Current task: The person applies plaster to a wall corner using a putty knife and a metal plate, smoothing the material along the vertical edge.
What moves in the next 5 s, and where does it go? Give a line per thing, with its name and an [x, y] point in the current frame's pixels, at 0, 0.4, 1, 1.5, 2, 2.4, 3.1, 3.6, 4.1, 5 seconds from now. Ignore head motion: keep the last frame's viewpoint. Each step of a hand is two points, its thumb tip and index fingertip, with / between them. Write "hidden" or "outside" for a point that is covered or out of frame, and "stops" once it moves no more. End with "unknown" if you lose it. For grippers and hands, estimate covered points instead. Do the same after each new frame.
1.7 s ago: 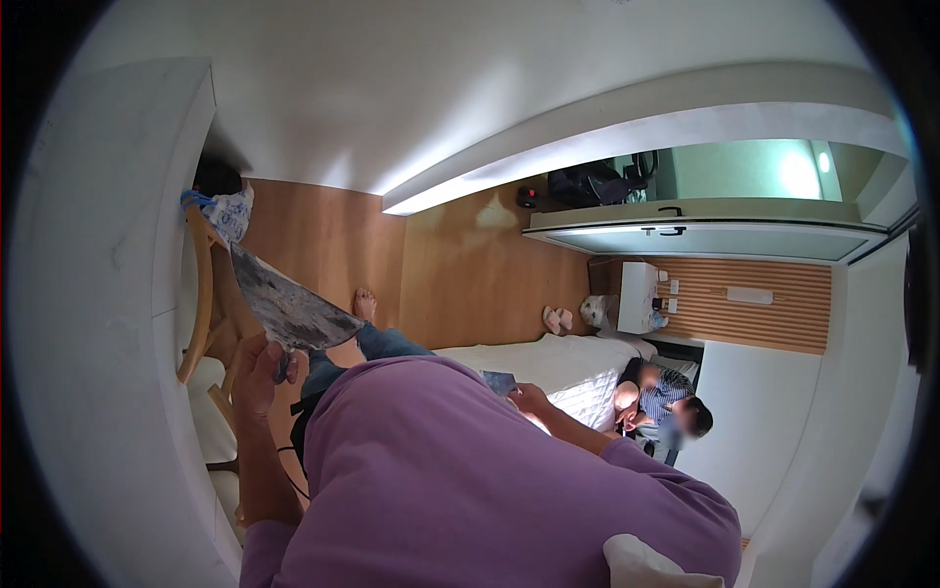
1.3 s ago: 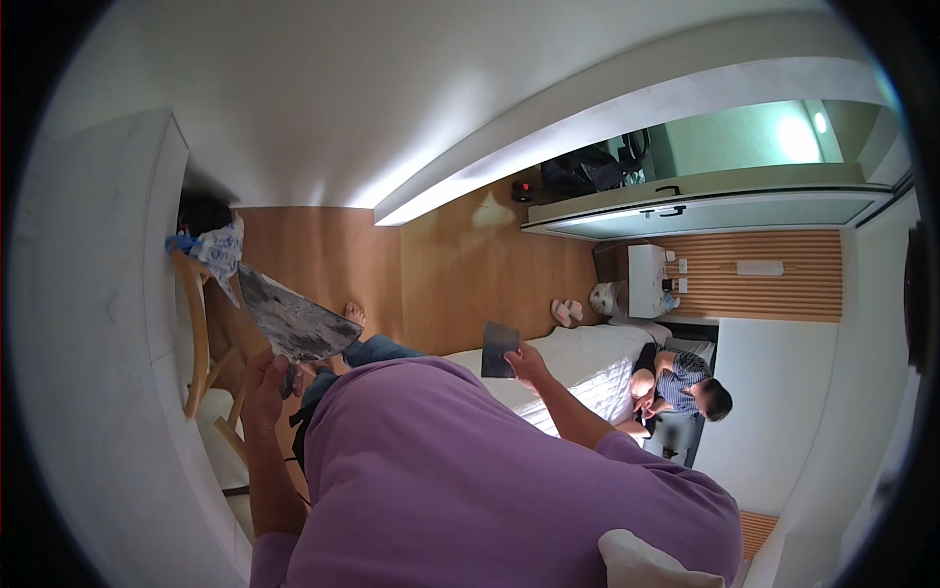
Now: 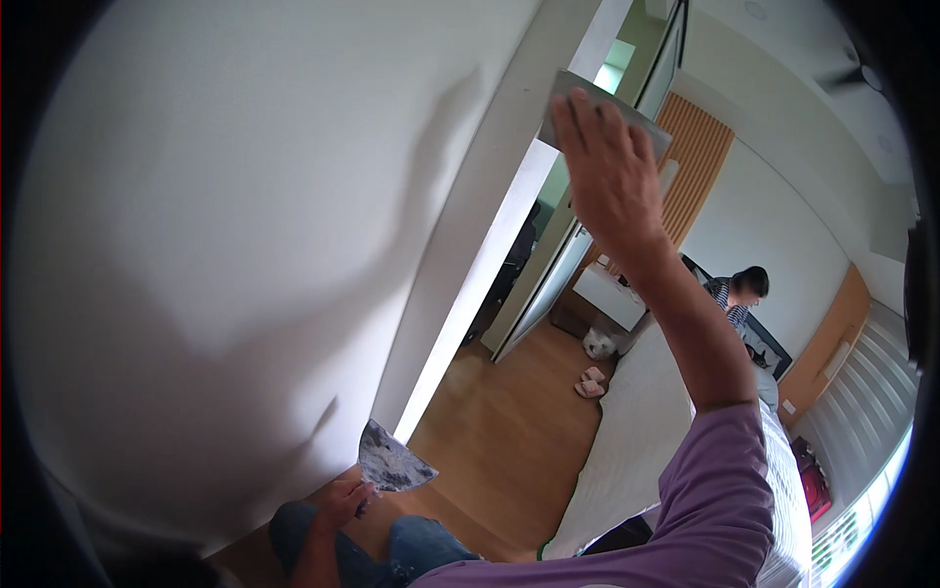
rectangular metal plate: [605, 121] [547, 91] [541, 118] [515, 169] [485, 227] [471, 272] [418, 402] [612, 280] [608, 29] [567, 90]
right hand: [580, 157]/[566, 106] [527, 117]/[517, 79] [515, 138]/[512, 109] [485, 192]/[485, 161] [457, 252]/[459, 217] [443, 298]/[443, 263] [448, 430]/[425, 403] [591, 316]/[584, 279] [603, 51]/[574, 21] [553, 110]/[546, 87]

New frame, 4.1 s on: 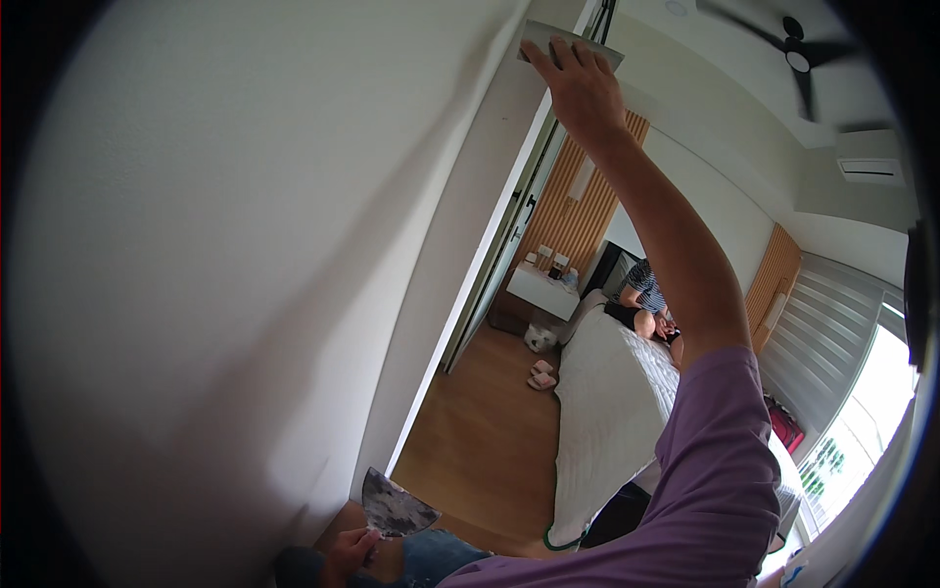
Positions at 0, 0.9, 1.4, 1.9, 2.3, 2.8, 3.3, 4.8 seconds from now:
wide putty knife with gray handle: [391, 510] [392, 513] [394, 515] [395, 516] [397, 519] [394, 521] [389, 529] [522, 480]
rectangular metal plate: [570, 51] [522, 117] [479, 216] [446, 308] [425, 362] [423, 409] [414, 458] [481, 483]
left hand: [376, 533]/[378, 549] [377, 535]/[377, 551] [377, 537]/[379, 552] [379, 541]/[381, 553] [381, 545]/[385, 550] [379, 545]/[384, 555] [378, 550]/[384, 559] [488, 504]/[482, 490]
right hand: [562, 74]/[534, 42] [507, 140]/[498, 114] [465, 252]/[455, 216] [433, 337]/[425, 307] [413, 387]/[404, 359] [408, 428]/[403, 408] [403, 483]/[391, 461] [529, 501]/[501, 508]

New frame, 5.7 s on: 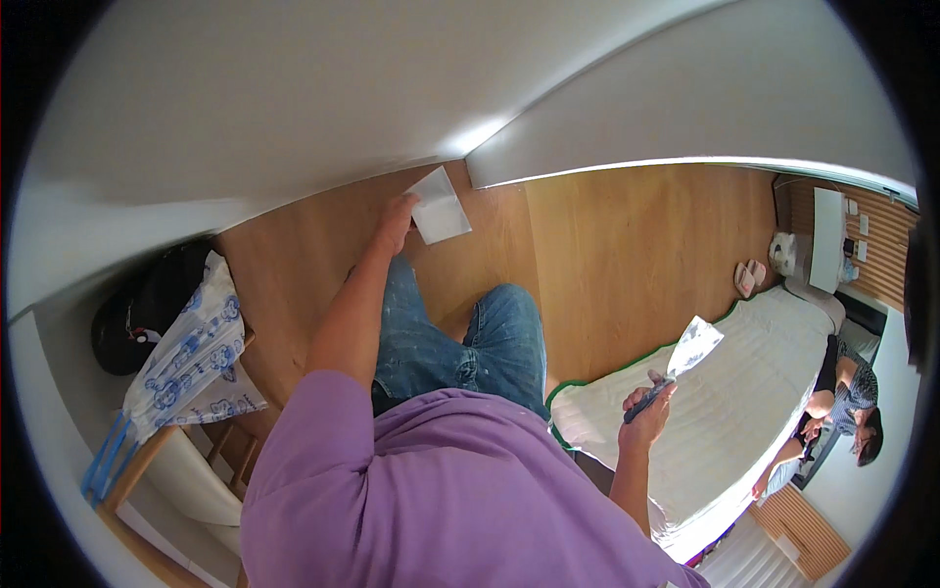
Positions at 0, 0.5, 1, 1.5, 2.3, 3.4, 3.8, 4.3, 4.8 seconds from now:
wide putty knife with gray handle: [687, 353] [681, 354] [681, 359] [677, 354] [662, 347] [657, 327] [659, 322] [652, 319] [650, 316]
rectangular metal plate: [438, 206] [460, 193] [473, 193] [480, 179] [558, 149] [832, 64] hidden hidden hidden
left hand: [417, 195]/[424, 200] [453, 175]/[448, 180] [466, 170]/[464, 181] [481, 158]/[486, 167] [567, 101]/[562, 118] unknown
right hand: [677, 385]/[652, 374] [674, 387]/[648, 381] [674, 389]/[648, 383] [669, 385]/[644, 379] [655, 379]/[630, 371] [649, 358]/[625, 346] [648, 352]/[624, 343] [643, 347]/[620, 340] [640, 345]/[618, 338]

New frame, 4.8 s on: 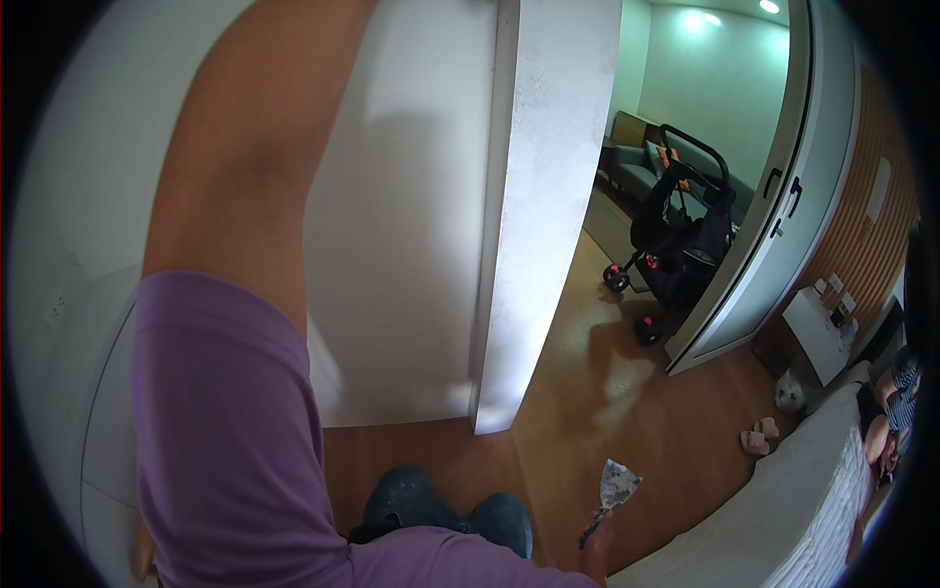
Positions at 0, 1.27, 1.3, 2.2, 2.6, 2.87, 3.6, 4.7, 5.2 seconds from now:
wide putty knife with gray handle: [615, 488] [533, 379] [536, 380] [562, 447] [569, 445] [581, 447] [482, 482] [449, 489] [447, 492]
rectangular metal plate: hidden [518, 496] [530, 500] [644, 535] [649, 471] [635, 467] [850, 276] outside outside
left hand: outside [516, 451]/[535, 446] [526, 453]/[544, 449] [527, 469]/[546, 429] [536, 451]/[545, 454] [545, 445]/[556, 453] [467, 484]/[468, 491] [411, 482]/[422, 493] [411, 484]/[422, 492]
right hand: [613, 513]/[593, 516] [524, 443]/[507, 430] [540, 453]/[520, 436] [653, 552]/[653, 546] [668, 483]/[683, 477] [644, 488]/[657, 480] [862, 394]/[895, 346] outside outside

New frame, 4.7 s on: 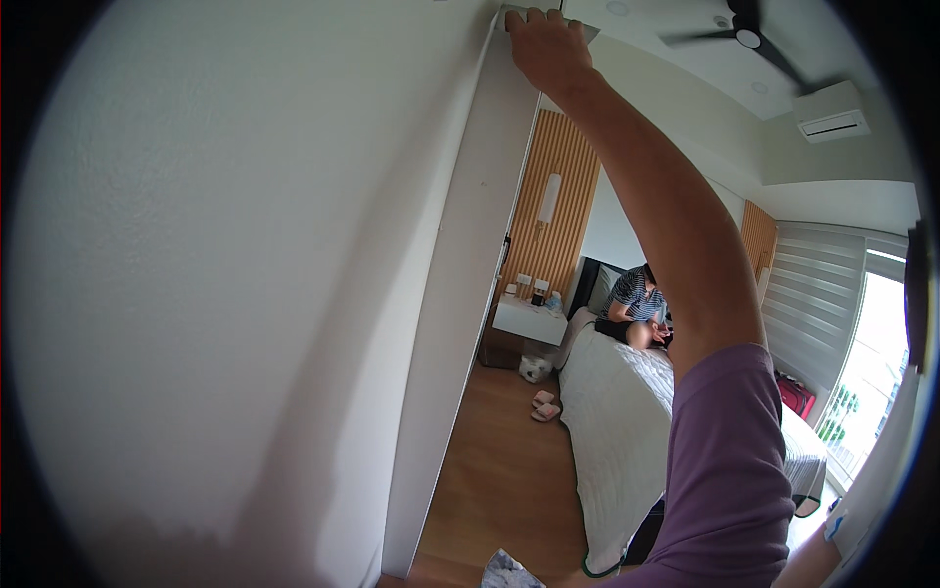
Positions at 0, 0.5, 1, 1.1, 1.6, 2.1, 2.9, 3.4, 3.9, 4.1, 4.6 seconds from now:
wide putty knife with gray handle: [508, 573] [505, 579] [495, 585] [493, 586] outside outside outside outside [473, 564] [469, 555] outside
rectangular metal plate: [549, 25] [540, 48] [528, 108] [523, 124] [494, 245] [474, 339] [444, 477] [495, 576] [535, 564] [533, 548] [485, 583]
right hand: [527, 45]/[525, 25] [520, 67]/[517, 49] [511, 130]/[498, 103] [507, 152]/[492, 119] [478, 285]/[463, 235] [457, 375]/[445, 332] [434, 510]/[417, 480] [533, 583]/[506, 579] [552, 565]/[537, 562] [554, 550]/[541, 550] [490, 581]/[492, 581]

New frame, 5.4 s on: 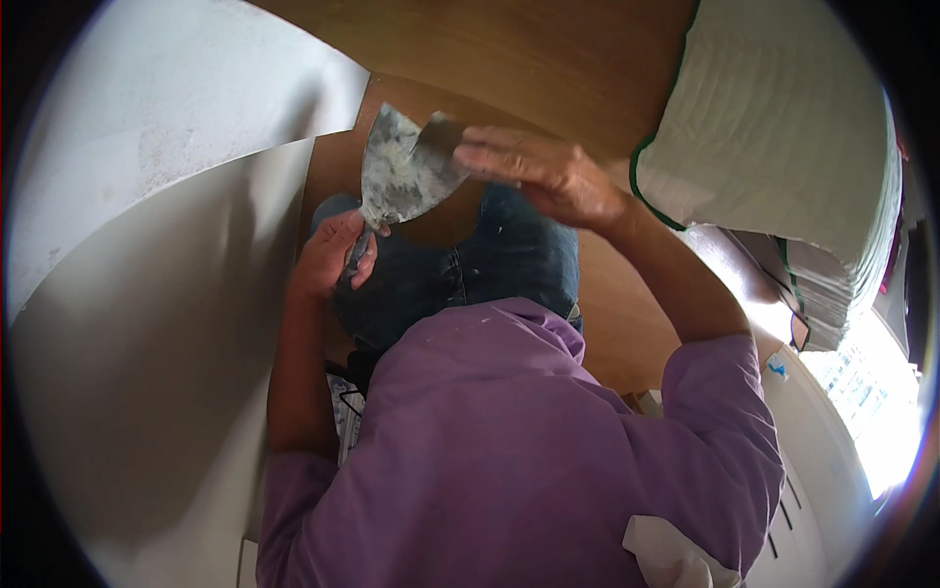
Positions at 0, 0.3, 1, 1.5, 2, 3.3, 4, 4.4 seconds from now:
wide putty knife with gray handle: [397, 176] [389, 129] outside [586, 62] [586, 136] [649, 159] stops
rectangular metal plate: [441, 147] [586, 95] [640, 94] [647, 90] [463, 119] [335, 145] [326, 138] [314, 137]
left hand: [357, 216]/[386, 238] [332, 182]/[376, 199] [221, 47]/[339, 74] [571, 136]/[584, 128] [440, 169]/[438, 140] [324, 153]/[331, 151] [312, 135]/[317, 127] [301, 136]/[307, 129]
right hand: [520, 163]/[474, 145] [603, 124]/[595, 101] [673, 109]/[654, 100] [643, 116]/[612, 97] [563, 156]/[532, 132] [649, 180]/[627, 157] [652, 185]/[625, 163] [648, 181]/[627, 167]

